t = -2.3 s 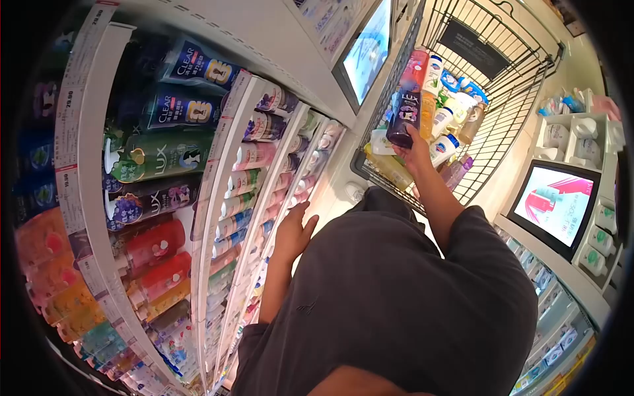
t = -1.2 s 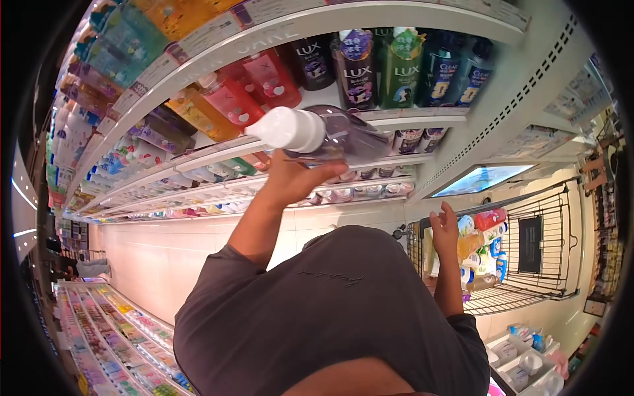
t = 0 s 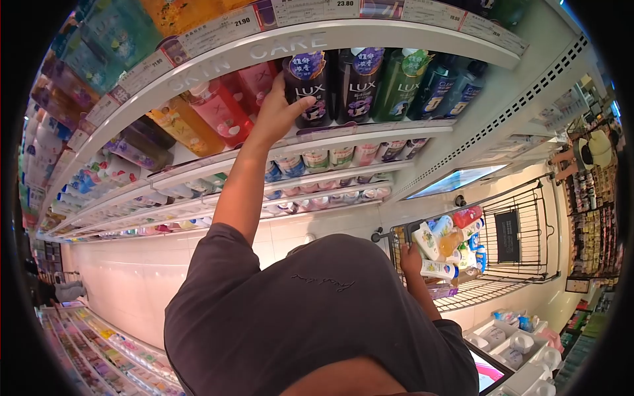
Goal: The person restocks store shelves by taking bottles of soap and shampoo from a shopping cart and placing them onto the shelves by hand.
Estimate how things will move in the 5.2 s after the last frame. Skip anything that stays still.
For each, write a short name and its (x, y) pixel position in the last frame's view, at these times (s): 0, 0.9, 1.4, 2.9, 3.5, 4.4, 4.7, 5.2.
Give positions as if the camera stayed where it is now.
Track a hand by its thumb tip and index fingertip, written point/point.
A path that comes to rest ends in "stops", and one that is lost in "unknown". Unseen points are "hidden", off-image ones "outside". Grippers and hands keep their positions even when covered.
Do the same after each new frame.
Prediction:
red LUX pump bottle: (468, 215) (468, 215) (468, 215) (468, 215) (440, 231) (439, 256) (334, 227) (256, 154)
wire shopping cart: (477, 246) (468, 249) (463, 249) (448, 268) stops
left hand: (314, 100)/(295, 72) (313, 101)/(292, 72) (309, 106)/(281, 76) (317, 252)/(314, 238) (277, 256)/(268, 249) (353, 251)/(365, 229) (300, 242)/(317, 193) (245, 189)/(226, 148)
right hand: (405, 245)/(410, 245) (398, 252)/(402, 259) (394, 257)/(398, 261) (440, 253)/(441, 257) (438, 230)/(434, 244) (418, 289)/(429, 275) (321, 276)/(342, 245) (312, 231)/(335, 197)

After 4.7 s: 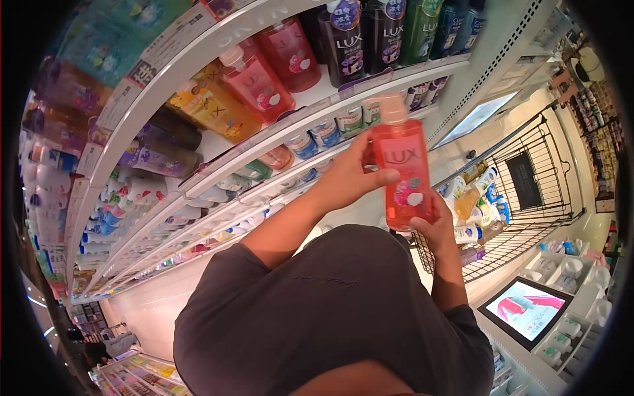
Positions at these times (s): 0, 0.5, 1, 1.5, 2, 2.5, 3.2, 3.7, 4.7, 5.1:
red LUX pump bottle: (404, 170) (314, 109) (306, 72) (303, 62) stops
left hand: (399, 178)/(390, 132) (325, 136)/(291, 99) (316, 84)/(282, 58) (316, 62)/(267, 40) (311, 64)/(271, 35) (313, 54)/(274, 32) (294, 65)/(263, 45) (258, 63)/(223, 58) (254, 88)/(222, 72) (308, 210)/(308, 205)
right hand: (413, 220)/(419, 185) (390, 176)/(403, 136) (418, 204)/(428, 183) (427, 204)/(435, 188) (415, 217)/(428, 202) (414, 217)/(430, 198) (414, 218)/(429, 198) (414, 218)/(429, 198) (414, 219)/(430, 199) (419, 224)/(427, 224)

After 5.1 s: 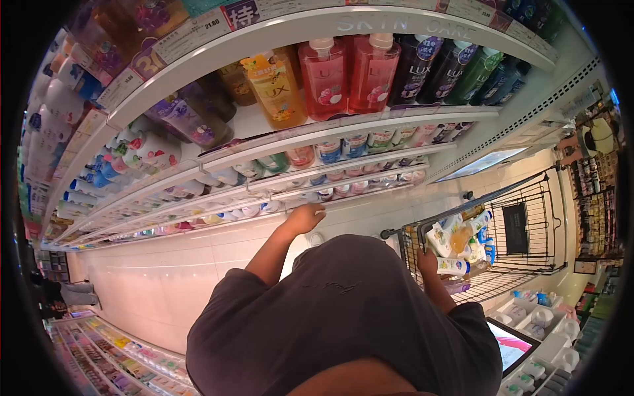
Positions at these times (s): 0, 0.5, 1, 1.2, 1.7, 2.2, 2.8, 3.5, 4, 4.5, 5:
yellow LUX pump bottle: (460, 239) (460, 239) (460, 239) (460, 239) (460, 239) (460, 239) (460, 239) (460, 239) (460, 239) (460, 239) (397, 252)
wire shopping cart: (485, 238) (480, 235) (475, 237) (473, 238) (466, 246) (460, 279) (455, 288) (420, 282) (403, 280) (402, 276) (409, 266)
left hand: (325, 213)/(324, 209) (268, 248)/(264, 256) (260, 235)/(257, 244) (258, 243)/(257, 247) (268, 238)/(265, 244) (276, 257)/(273, 256) (264, 285)/(261, 283) (222, 274)/(223, 273) (218, 266)/(217, 267) (222, 263)/(220, 263) (217, 255)/(217, 259)
right hand: (420, 249)/(425, 250) (420, 245)/(423, 254) (416, 246)/(420, 254) (412, 247)/(416, 256) (398, 254)/(401, 259) (382, 263)/(383, 264) (369, 269)/(367, 268) (346, 261)/(352, 263) (331, 260)/(338, 263) (316, 262)/(325, 269) (385, 244)/(398, 259)

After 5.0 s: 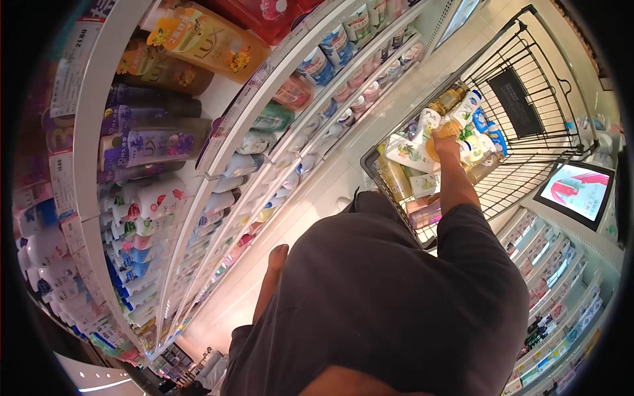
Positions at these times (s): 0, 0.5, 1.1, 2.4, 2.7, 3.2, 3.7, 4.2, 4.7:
yellow LUX pump bottle: (445, 135) (443, 137) (452, 153) (224, 208) (187, 171) (160, 115) (174, 105) (176, 100) (177, 96)
left hand: (286, 246)/(289, 249) (287, 240)/(288, 241) (285, 195)/(289, 190) (242, 227)/(188, 198) (212, 222)/(156, 205) (209, 227)/(185, 207) (201, 227)/(182, 208) (177, 176)/(147, 170) (181, 164)/(160, 159)
right hand: (433, 131)/(454, 139) (431, 134)/(453, 139) (451, 156)/(469, 152) (227, 243)/(211, 173) (186, 218)/(166, 167) (163, 158)/(147, 97) (160, 136)/(161, 79) (162, 124)/(176, 80) (241, 113)/(259, 85)

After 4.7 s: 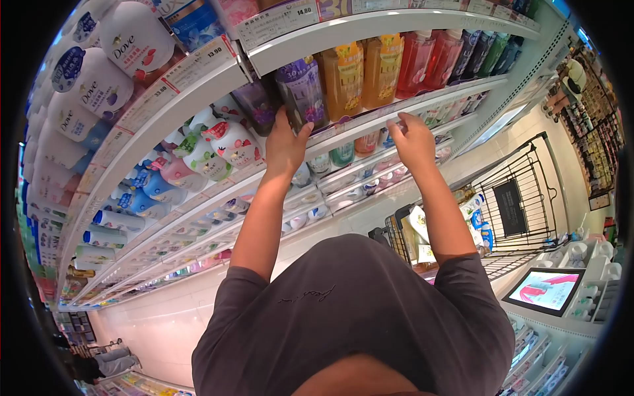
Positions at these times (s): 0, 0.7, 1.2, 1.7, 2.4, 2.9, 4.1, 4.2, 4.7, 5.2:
wire shopping cart: (483, 216) (481, 215) (481, 216) (482, 219) (476, 228) (472, 234) (475, 223) stops
left hand: (311, 125)/(284, 109) (311, 124)/(286, 108) (317, 124)/(286, 108) (316, 125)/(289, 109) (330, 218)/(328, 206) (308, 250)/(306, 239) (314, 248)/(307, 245) (313, 247)/(307, 244) (315, 247)/(308, 243) (338, 232)/(333, 226)
right hand: (391, 122)/(402, 115) (397, 216)/(410, 202) (397, 222)/(412, 201) (397, 234)/(414, 213) (397, 241)/(407, 235) (429, 259)/(432, 262) (458, 270)/(460, 270) (458, 269)/(461, 268) (461, 264)/(463, 267) (454, 260)/(453, 264)

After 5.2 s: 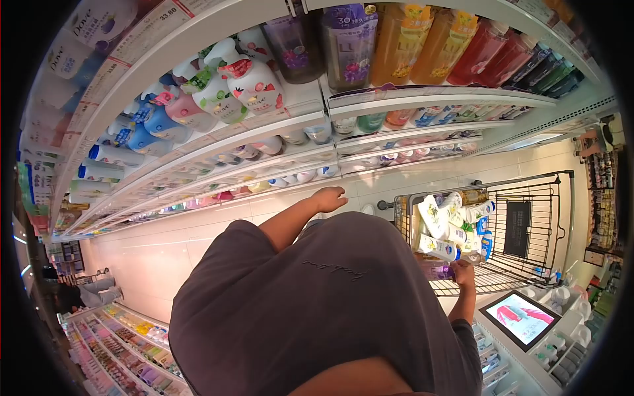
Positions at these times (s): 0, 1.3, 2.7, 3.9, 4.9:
translucent lavender LUX pump bottle: (440, 270) (393, 145) (293, 66) (288, 61) (296, 60)
left hand: (347, 201)/(343, 193) (380, 193)/(375, 125) (306, 83)/(286, 52) (288, 54)/(273, 43) (287, 50)/(262, 34)
right hand: (453, 263)/(451, 267) (390, 145)/(412, 136) (457, 169)/(452, 163) (402, 221)/(412, 222) (404, 222)/(413, 221)

